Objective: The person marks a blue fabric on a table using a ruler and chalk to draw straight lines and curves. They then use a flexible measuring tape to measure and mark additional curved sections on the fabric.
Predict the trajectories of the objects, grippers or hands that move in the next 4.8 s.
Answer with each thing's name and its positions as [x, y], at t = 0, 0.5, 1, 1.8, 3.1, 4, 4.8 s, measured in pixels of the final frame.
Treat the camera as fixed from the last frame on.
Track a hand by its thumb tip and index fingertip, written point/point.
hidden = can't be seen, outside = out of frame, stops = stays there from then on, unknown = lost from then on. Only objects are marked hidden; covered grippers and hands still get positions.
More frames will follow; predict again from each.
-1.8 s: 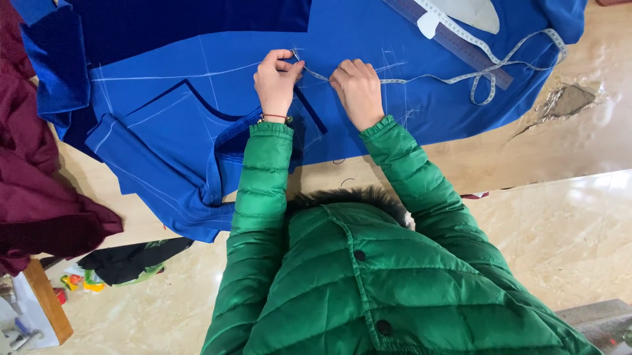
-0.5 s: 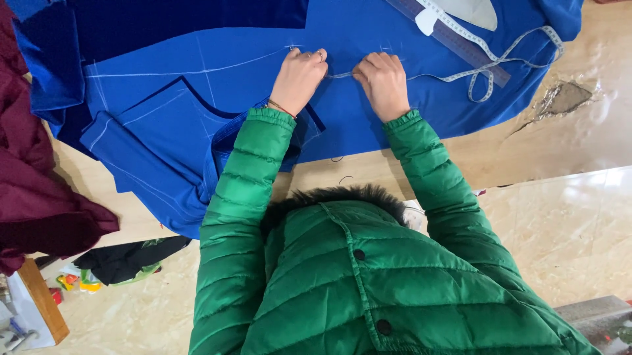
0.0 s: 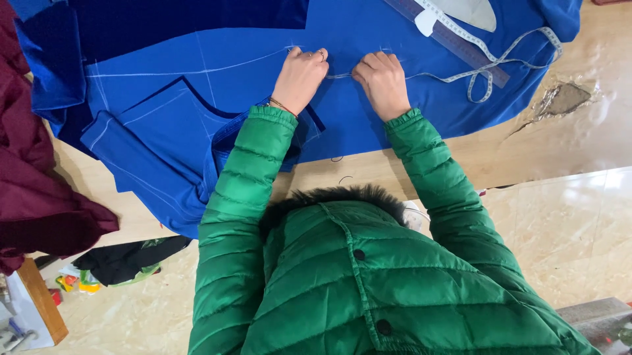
white measuring tape: [449, 80] [451, 79] [463, 68] [468, 65] [428, 62] [428, 62] [385, 100]
cut blue fabric garment piece: [173, 155] [173, 155] [173, 155] [173, 155] [183, 155] [231, 145] [229, 152]
left hand: [313, 69]/[318, 77] [342, 68]/[346, 73] [340, 67]/[346, 73] [339, 65]/[345, 72] [258, 152]/[234, 136] [304, 199]/[308, 186] [234, 92]/[244, 99]
right hand: [354, 68]/[358, 73] [356, 67]/[363, 76] [405, 58]/[411, 64] [412, 56]/[411, 59] [303, 117]/[309, 105] [353, 86]/[351, 69] [260, 119]/[259, 118]

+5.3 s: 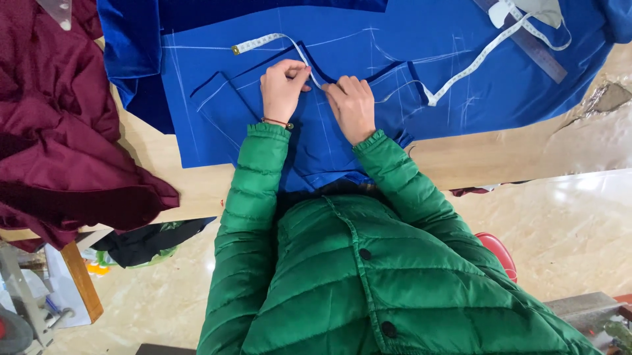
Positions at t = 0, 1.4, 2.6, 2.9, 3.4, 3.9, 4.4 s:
left hand: [310, 67]/[309, 71] [302, 71]/[301, 66] [299, 66]/[292, 60] stops
right hand: [326, 86]/[325, 88] [317, 79]/[313, 75] [314, 76]/[313, 76] [314, 77]/[308, 70] [314, 75]/[308, 65] [315, 75]/[307, 62] [315, 80]/[315, 74]

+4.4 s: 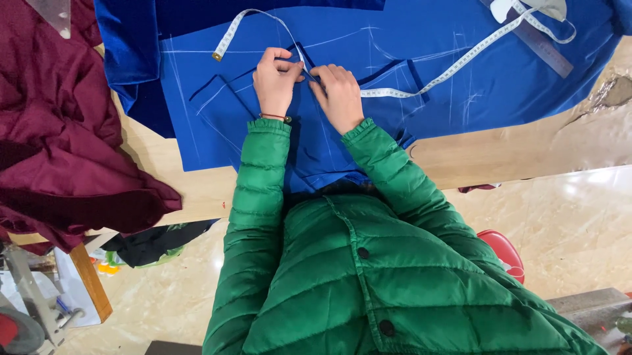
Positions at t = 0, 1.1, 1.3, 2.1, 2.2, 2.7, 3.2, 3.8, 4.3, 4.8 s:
left hand: [303, 62]/[292, 58] [301, 64]/[298, 54] [302, 68]/[296, 56] [304, 60]/[294, 59] [305, 59]/[295, 58] [303, 70]/[295, 52] [302, 68]/[295, 50] [299, 68]/[295, 48] [306, 65]/[307, 72] [311, 69]/[312, 74]
right hand: [312, 81]/[312, 75] [319, 78]/[320, 85] [318, 77]/[320, 84] [315, 77]/[318, 83] [316, 77]/[318, 83] [317, 78]/[319, 86] [318, 78]/[319, 84] [318, 77]/[319, 83] [318, 78]/[321, 83] [337, 91]/[341, 93]

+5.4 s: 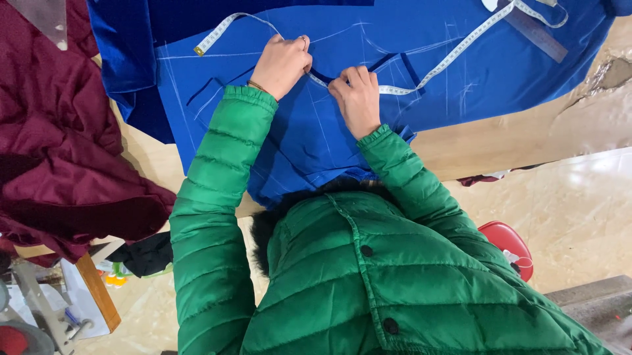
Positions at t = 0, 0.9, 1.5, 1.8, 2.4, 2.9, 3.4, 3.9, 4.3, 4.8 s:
white measuring tape: [444, 63] [442, 66] [447, 74] [452, 73] [465, 64] [465, 62] [465, 62] [471, 41] [463, 24] [466, 26]
left hand: [301, 63]/[304, 71] [322, 76]/[324, 84] [327, 78]/[330, 81] [340, 80]/[342, 83] [333, 81]/[340, 89] [336, 83]/[342, 89] [358, 78]/[359, 78] [354, 81]/[358, 80] stops
right hand: [330, 85]/[333, 88] [346, 88]/[351, 90] [348, 83]/[353, 89] [351, 82]/[357, 87] [370, 74]/[375, 76] [370, 73]/[373, 77] [371, 74]/[376, 77] [402, 57]/[409, 60] stops

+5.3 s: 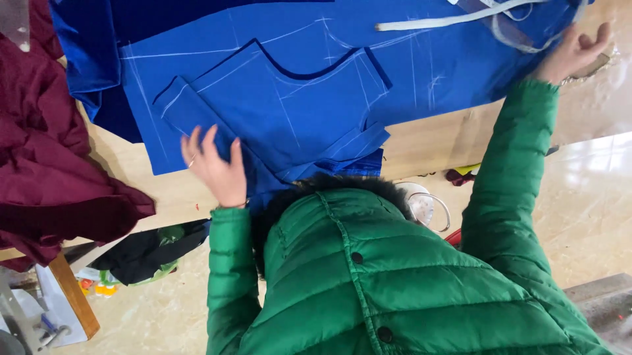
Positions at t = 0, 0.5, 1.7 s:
white measuring tape: [499, 10] [484, 13] [484, 13]
cut blue fabric garment piece: [276, 120] [267, 123] [265, 32]
left hand: [237, 137]/[217, 128] [243, 175]/[200, 169] [142, 74]/[110, 49]
right hand: [570, 23]/[606, 16] [353, 109]/[368, 94] outside

